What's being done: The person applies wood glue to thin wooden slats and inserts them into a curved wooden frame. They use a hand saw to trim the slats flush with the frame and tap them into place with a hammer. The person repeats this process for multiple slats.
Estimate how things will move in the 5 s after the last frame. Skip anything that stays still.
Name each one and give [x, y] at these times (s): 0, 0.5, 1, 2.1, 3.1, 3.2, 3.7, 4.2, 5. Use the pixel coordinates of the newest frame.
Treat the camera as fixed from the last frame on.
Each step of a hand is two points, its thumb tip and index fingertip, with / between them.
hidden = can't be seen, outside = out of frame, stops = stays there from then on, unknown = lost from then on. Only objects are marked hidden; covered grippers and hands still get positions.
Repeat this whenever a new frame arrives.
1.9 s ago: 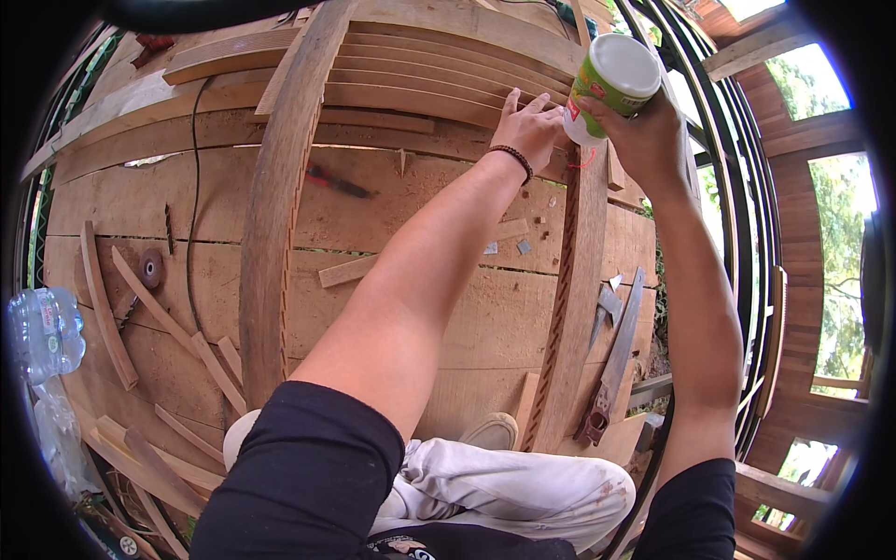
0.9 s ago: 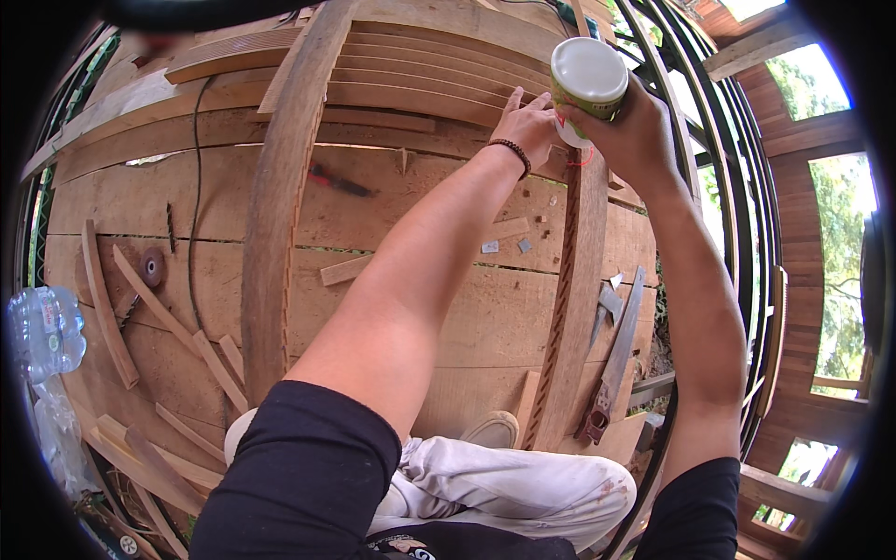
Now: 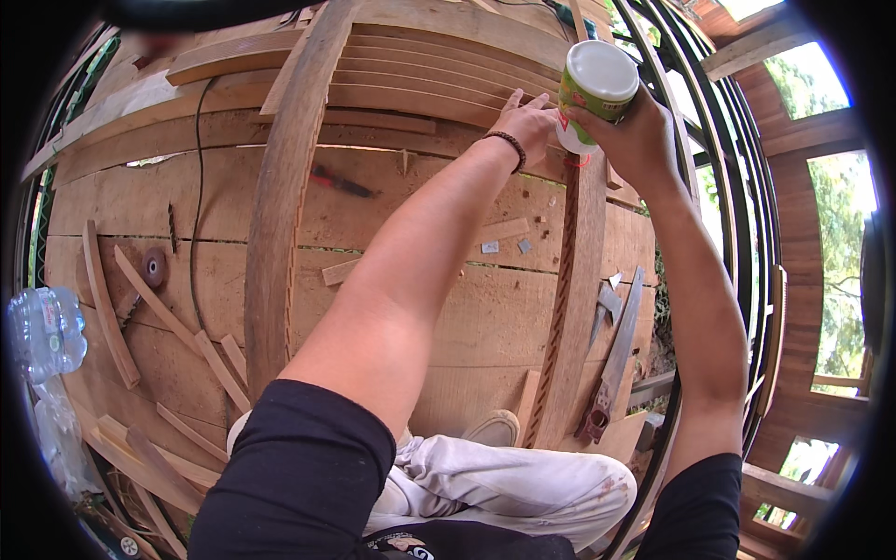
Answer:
green and white wood glue bottle: [595, 92] [762, 285] [699, 412] [700, 397] [640, 271] [630, 257] [621, 243] [637, 240] [632, 248]
left hand: [541, 140]/[559, 130] [536, 146]/[553, 129] [531, 145]/[544, 132] [541, 143]/[555, 128] [437, 123]/[450, 97] [432, 123]/[445, 96] [433, 122]/[446, 96] [405, 123]/[422, 91] [365, 109]/[377, 86]
right hand: [569, 110]/[595, 75] [742, 301]/[762, 293] [688, 432]/[722, 413] [689, 425]/[725, 393] [602, 272]/[607, 263] [595, 266]/[599, 257] [590, 238]/[593, 231] [604, 246]/[607, 235] [540, 148]/[538, 130]

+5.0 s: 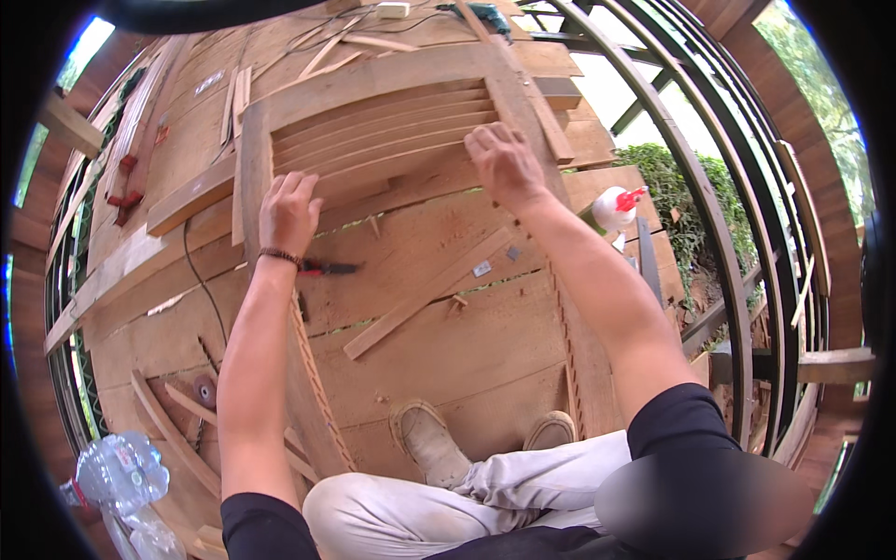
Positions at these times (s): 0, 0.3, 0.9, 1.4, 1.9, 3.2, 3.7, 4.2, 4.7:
left hand: [316, 198]/[315, 176] [318, 198]/[317, 177] [324, 191]/[323, 183] [320, 198]/[320, 176] [316, 200]/[318, 178] [349, 222]/[344, 216] [317, 188]/[324, 188] stops
right hand: [482, 158]/[472, 142] [479, 158]/[472, 144] [487, 156]/[477, 133] [427, 186]/[424, 164] [389, 174]/[379, 157] [403, 184]/[393, 161] [398, 179]/[388, 155] stops

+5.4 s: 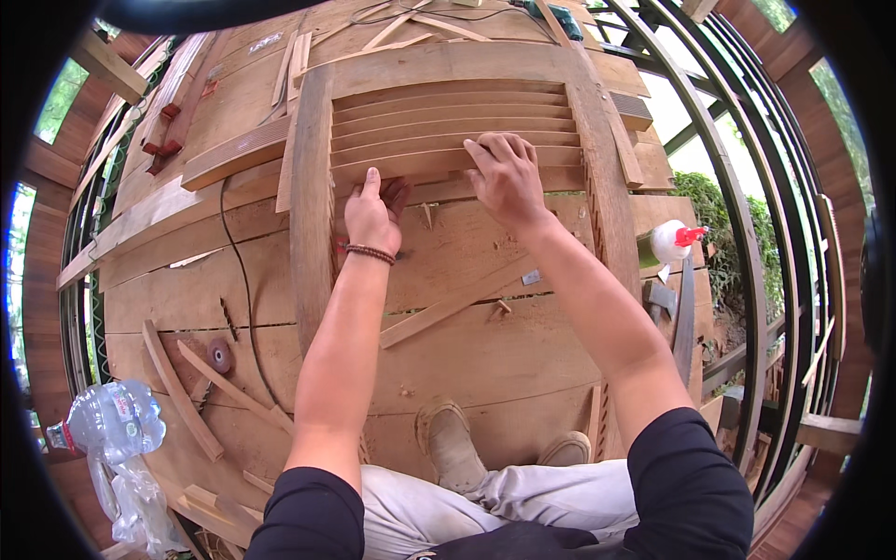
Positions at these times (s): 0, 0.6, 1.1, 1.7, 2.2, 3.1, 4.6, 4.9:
left hand: [371, 167]/[374, 166] [374, 252]/[342, 231] [351, 281]/[314, 279] [355, 279]/[318, 280] [354, 278]/[319, 279] [347, 279]/[308, 278] stops
right hand: [471, 172]/[464, 142] [483, 267]/[480, 232] [373, 185]/[351, 157] [375, 186]/[355, 155] [372, 182]/[357, 159] [392, 216]/[381, 180] [571, 187]/[591, 146] [574, 184]/[590, 144]

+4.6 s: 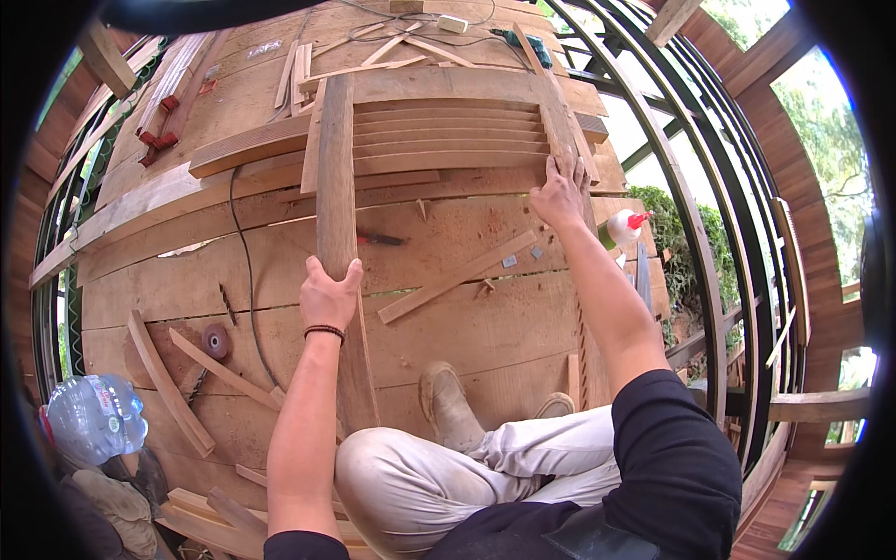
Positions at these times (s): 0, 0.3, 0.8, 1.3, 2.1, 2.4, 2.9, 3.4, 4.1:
left hand: [356, 262]/[318, 261] [356, 261]/[317, 261] [355, 261]/[315, 261] [357, 261]/[317, 261] [355, 262]/[316, 262] [361, 257]/[322, 260] [332, 287]/[308, 275] [340, 464]/[351, 455] [362, 455]/[371, 449]
right hand: [539, 190]/[555, 157] [541, 188]/[554, 156] [543, 188]/[553, 153] [545, 190]/[554, 155] [543, 185]/[553, 154] [544, 201]/[554, 173] [592, 384]/[591, 355] [581, 403]/[577, 375] [596, 367]/[590, 353]

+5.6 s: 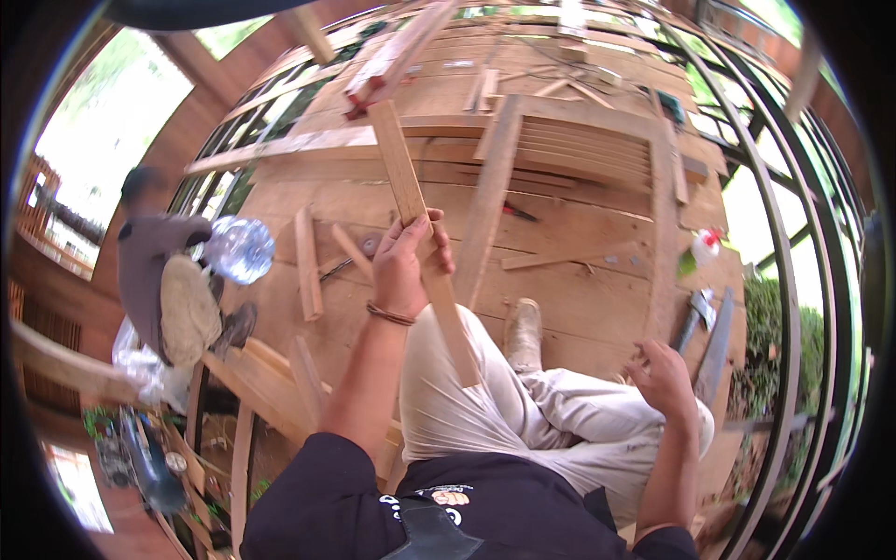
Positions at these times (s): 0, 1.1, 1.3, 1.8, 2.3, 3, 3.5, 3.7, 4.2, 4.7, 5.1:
thin wooden slat: [424, 245] [612, 289] [602, 307] [618, 305] [554, 291] [595, 199] [589, 182] stops
left hand: [421, 215]/[436, 216] [613, 319]/[617, 297] [609, 327]/[622, 304] [591, 315]/[597, 291] [517, 264]/[526, 260] [558, 192]/[560, 196] [550, 175]/[552, 178] [549, 172]/[551, 174] [549, 173]/[550, 173] [547, 173]/[551, 175] [546, 175]/[550, 183]
right hand: [629, 366]/[636, 346] [680, 343]/[686, 342] [670, 348]/[679, 346] [676, 336]/[684, 337] [639, 335]/[645, 325] [670, 227]/[670, 223] [655, 203]/[661, 203] stops

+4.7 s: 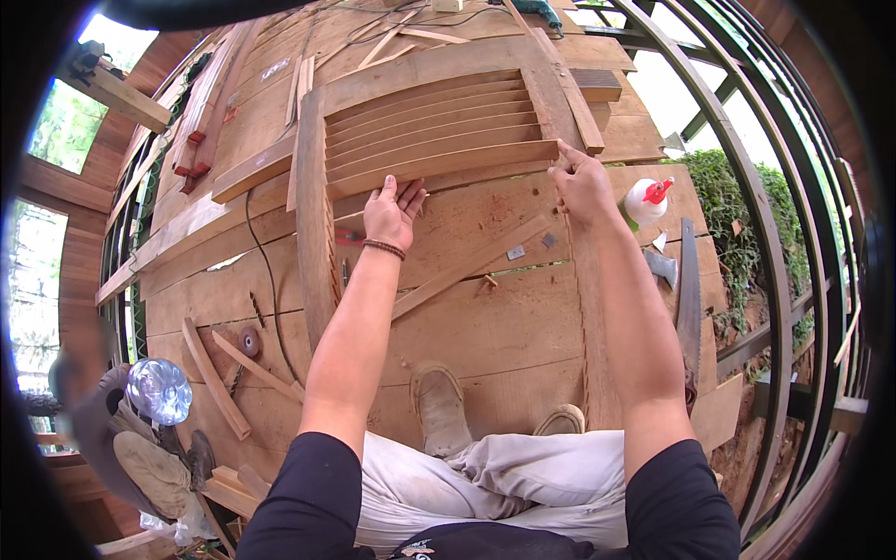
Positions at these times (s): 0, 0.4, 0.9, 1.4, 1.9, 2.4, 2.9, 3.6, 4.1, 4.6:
green and white wood glue bottle: [643, 203] [643, 203] [643, 203] [647, 193] [830, 304] [816, 450] [816, 462] [812, 490] [813, 488] hidden
thin wooden slat: [441, 162] [447, 161] [458, 213] [380, 428] [431, 484] [499, 539] [542, 532] [536, 535] stops
left hand: [389, 175]/[398, 173] [391, 178]/[402, 182] [373, 183]/[378, 180] [379, 399]/[389, 372] [447, 481]/[462, 462] [509, 544]/[531, 524] [549, 539]/[561, 522] [541, 548]/[552, 531] [539, 539]/[556, 517] [544, 543]/[558, 519]
right hand: [553, 172]/[558, 143] [558, 164]/[563, 153] [594, 240]/[593, 233] [631, 206]/[633, 196] [810, 335]/[826, 293] unknown

